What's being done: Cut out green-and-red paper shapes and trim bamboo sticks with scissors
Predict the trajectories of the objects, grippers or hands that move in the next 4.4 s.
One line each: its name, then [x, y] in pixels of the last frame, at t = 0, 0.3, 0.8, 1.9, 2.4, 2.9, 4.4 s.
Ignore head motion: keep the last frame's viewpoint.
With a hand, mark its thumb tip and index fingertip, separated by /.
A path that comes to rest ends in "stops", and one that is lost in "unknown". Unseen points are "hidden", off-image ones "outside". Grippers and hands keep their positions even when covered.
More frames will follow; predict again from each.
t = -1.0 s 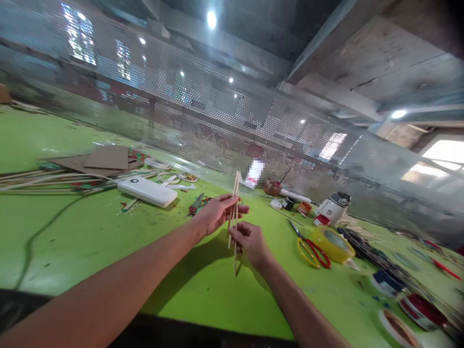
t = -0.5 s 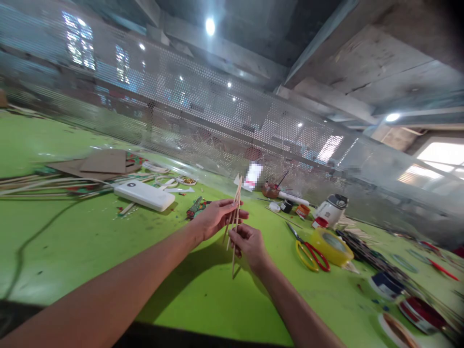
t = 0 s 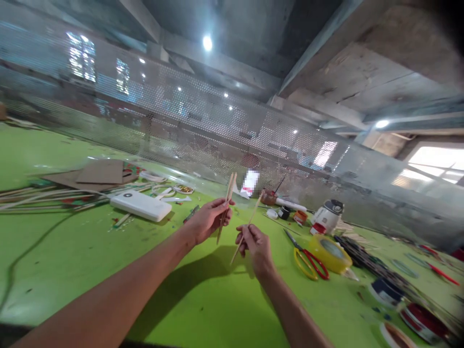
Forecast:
bunch of short bamboo sticks: [226, 207] [230, 211] [234, 218] [237, 226] [237, 228] [225, 219] [223, 228]
single bamboo stick: [246, 229] [255, 222] [259, 224] [273, 232] [274, 233] [249, 230] [249, 230]
left hand: [230, 206]/[234, 206] [236, 212]/[241, 213] [239, 220]/[244, 221] [242, 231]/[244, 234] [242, 232]/[245, 236] [235, 217]/[236, 219] [232, 221]/[231, 222]
right hand: [243, 227]/[237, 232] [251, 223]/[243, 226] [259, 220]/[250, 221] [254, 223]/[247, 228] [253, 223]/[246, 227] [253, 219]/[252, 221] [249, 227]/[247, 225]

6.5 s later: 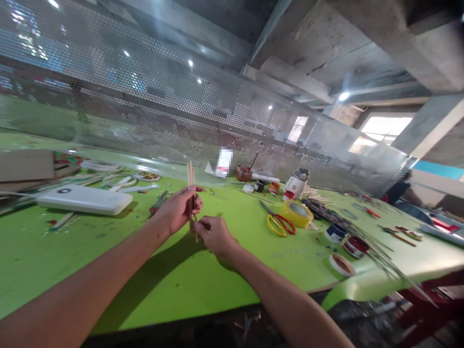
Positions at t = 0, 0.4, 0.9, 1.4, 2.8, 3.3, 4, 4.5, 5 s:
bunch of short bamboo sticks: [192, 201] [179, 195] [178, 201] [180, 202] [196, 202] [196, 203] [196, 214] [202, 221] [203, 224]
left hand: [197, 191]/[201, 192] [186, 183]/[187, 188] [186, 187]/[186, 191] [190, 187]/[190, 193] [207, 205]/[200, 211] [210, 206]/[208, 213] [214, 211]/[215, 214] [217, 209]/[221, 222] [217, 212]/[226, 223]
right hand: [194, 226]/[193, 237] [204, 217]/[203, 225] unknown

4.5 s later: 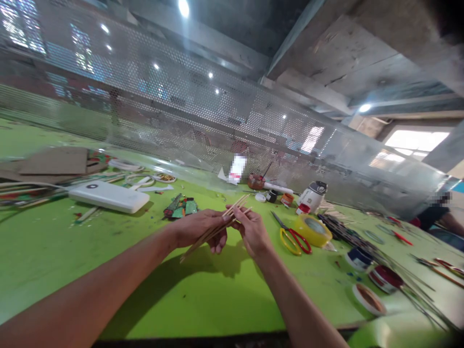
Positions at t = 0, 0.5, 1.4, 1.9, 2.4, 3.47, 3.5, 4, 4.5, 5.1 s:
bunch of short bamboo sticks: [215, 228] [216, 231] [191, 193] [165, 194] [170, 200] [172, 203] [172, 202] [175, 184] [169, 184] [178, 179]
left hand: [231, 217]/[234, 231] [231, 220]/[239, 233] [197, 193]/[191, 200] [168, 202]/[167, 201] [169, 202]/[169, 201] [170, 203]/[171, 203] [170, 203]/[171, 202] [176, 189]/[179, 186] [176, 181]/[178, 177] [185, 177]/[185, 172]
right hand: [235, 209]/[228, 210] [239, 207]/[232, 208] [230, 213]/[226, 216] [234, 219]/[232, 222] [233, 221]/[231, 227] [231, 223]/[228, 227] stops

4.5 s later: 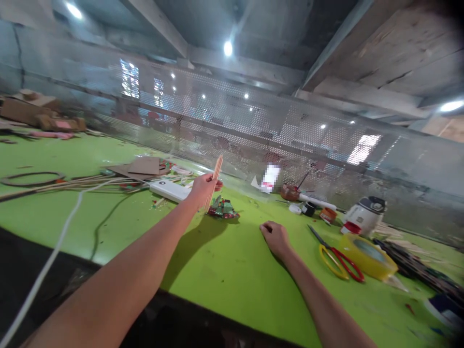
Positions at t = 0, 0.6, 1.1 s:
bunch of short bamboo sticks: [212, 184] [220, 179] [252, 202]
left hand: [218, 182]/[220, 179] [227, 178]/[226, 174] [257, 203]/[257, 201]
right hand: [262, 227]/[260, 232] [261, 227]/[259, 232] [260, 221]/[257, 220]

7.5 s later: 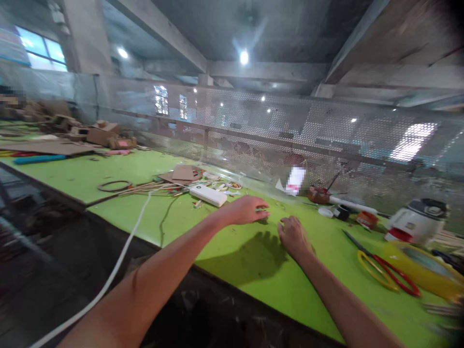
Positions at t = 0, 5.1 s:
left hand: [270, 215]/[270, 211] [177, 185]/[177, 179]

